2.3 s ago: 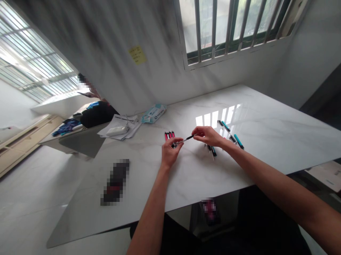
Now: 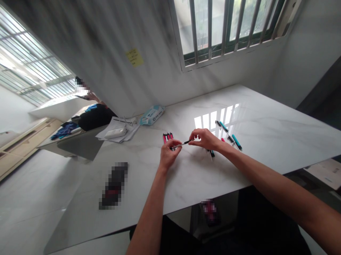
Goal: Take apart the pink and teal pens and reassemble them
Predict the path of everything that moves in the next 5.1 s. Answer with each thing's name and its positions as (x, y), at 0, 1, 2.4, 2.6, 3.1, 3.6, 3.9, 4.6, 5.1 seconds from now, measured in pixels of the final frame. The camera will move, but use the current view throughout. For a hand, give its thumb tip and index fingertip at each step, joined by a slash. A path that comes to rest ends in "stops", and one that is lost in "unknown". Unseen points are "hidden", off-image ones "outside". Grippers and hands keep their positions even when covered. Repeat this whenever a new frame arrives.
white pen with black grip: (182, 145) (187, 139) (175, 140) stops
black pen grip section: (207, 148) (207, 148) (207, 148) (207, 148) (207, 148) (206, 144) (204, 137) (187, 141) (188, 142)
left hand: (181, 146)/(181, 145) (165, 142)/(166, 141) (166, 147)/(167, 142) (167, 147)/(167, 142) (167, 145)/(169, 140) (169, 144)/(171, 139) (182, 140)/(182, 137) (190, 142)/(188, 140) (192, 143)/(189, 141)
right hand: (189, 143)/(191, 142) (194, 140)/(193, 138) (180, 146)/(178, 140) (190, 138)/(185, 134) (209, 145)/(200, 135) (209, 150)/(200, 142) (206, 144)/(199, 135) (204, 150)/(200, 143) (202, 141)/(200, 141)

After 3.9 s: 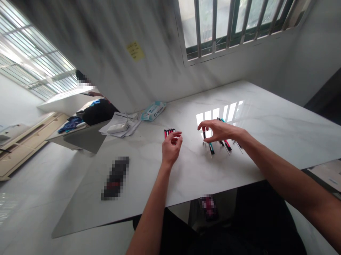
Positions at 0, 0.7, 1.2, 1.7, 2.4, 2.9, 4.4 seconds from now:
black pen grip section: (204, 134) (186, 138) (188, 139) (191, 141) stops
left hand: (181, 137)/(182, 134) (190, 139)/(187, 136) (191, 140)/(189, 137) (195, 142)/(194, 140) stops
right hand: (205, 141)/(199, 132) (204, 147)/(200, 140) (202, 138)/(200, 138) (196, 138)/(194, 137) (195, 138)/(199, 141) stops

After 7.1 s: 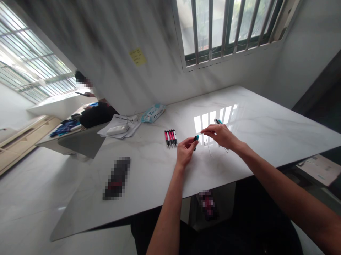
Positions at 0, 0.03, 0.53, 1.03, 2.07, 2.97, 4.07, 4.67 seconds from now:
black pen grip section: (194, 139) (194, 139) (195, 139) (195, 140) (191, 137) (190, 136) (188, 136) (190, 140)
thin pen refill: (209, 151) (209, 151) (209, 151) (209, 151) (206, 152) (201, 124) (191, 128) (199, 133)
left hand: (199, 141)/(198, 139) (199, 141)/(198, 139) (199, 142)/(198, 139) (200, 142)/(199, 140) (196, 140)/(195, 138) (193, 139)/(192, 137) (191, 138)/(190, 136) (193, 141)/(193, 139)
right hand: (204, 132)/(201, 134) (205, 132)/(201, 133) (206, 130)/(201, 132) (201, 135)/(201, 135) (208, 150)/(209, 155) (199, 128)/(197, 127) (204, 144)/(204, 146) (208, 127)/(209, 124)

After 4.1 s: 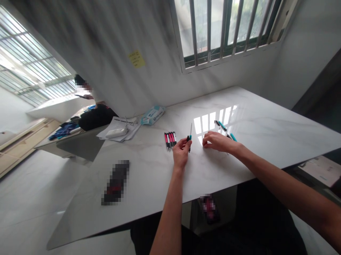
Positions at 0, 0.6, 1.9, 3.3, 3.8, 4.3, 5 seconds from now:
black pen grip section: (188, 139) (190, 142) (211, 125) (204, 141) stops
thin pen refill: (191, 130) (200, 135) (198, 135) hidden hidden hidden hidden
left hand: (192, 141)/(190, 139) (193, 144)/(194, 142) (190, 143)/(190, 141) (194, 146)/(196, 144) stops
right hand: (205, 146)/(204, 148) (208, 129)/(210, 126) (209, 129)/(207, 126) (203, 142)/(201, 139) (204, 141)/(202, 141) (203, 140)/(205, 146) (203, 142)/(203, 140)

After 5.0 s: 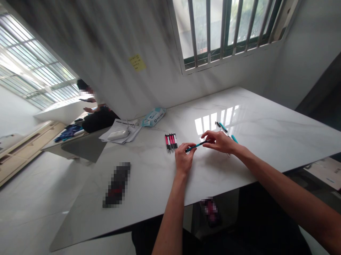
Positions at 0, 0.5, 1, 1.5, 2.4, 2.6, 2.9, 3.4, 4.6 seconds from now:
teal pen barrel: (196, 146) (196, 147) (196, 147) (196, 147) (193, 152) (191, 149) (191, 148) (188, 141) (179, 142)
black pen grip section: (205, 142) (206, 142) (206, 143) (205, 143) (203, 148) (201, 147) (200, 148) (195, 144) (180, 147)
left hand: (195, 148)/(197, 146) (196, 148)/(197, 147) (196, 148)/(197, 147) (196, 148)/(197, 146) (185, 143)/(188, 143) (182, 143)/(183, 142) (168, 150)/(170, 147) (167, 152)/(171, 150) (169, 152)/(171, 147)
right hand: (204, 144)/(204, 142) (203, 145)/(204, 144) (203, 143)/(205, 144) (203, 143)/(207, 147) (201, 150)/(199, 150) (202, 148)/(199, 148) (201, 147)/(198, 149) (196, 145)/(192, 142) (192, 147)/(186, 140)

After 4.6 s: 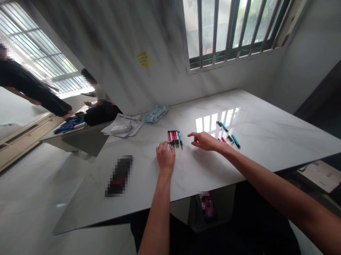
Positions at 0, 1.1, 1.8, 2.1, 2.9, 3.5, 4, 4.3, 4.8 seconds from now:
black pen grip section: (220, 140) (210, 140) (195, 141) (195, 141) (196, 143) stops
left hand: (171, 147)/(173, 142) (201, 143)/(199, 140) (199, 143)/(197, 140) (199, 143)/(197, 140) (200, 144)/(199, 143) stops
right hand: (193, 143)/(188, 137) (212, 145)/(204, 134) (217, 140)/(214, 140) (218, 139)/(215, 140) (201, 141)/(200, 140) (200, 143)/(201, 143) (201, 142)/(201, 144) (201, 142)/(202, 144) (202, 142)/(204, 146)

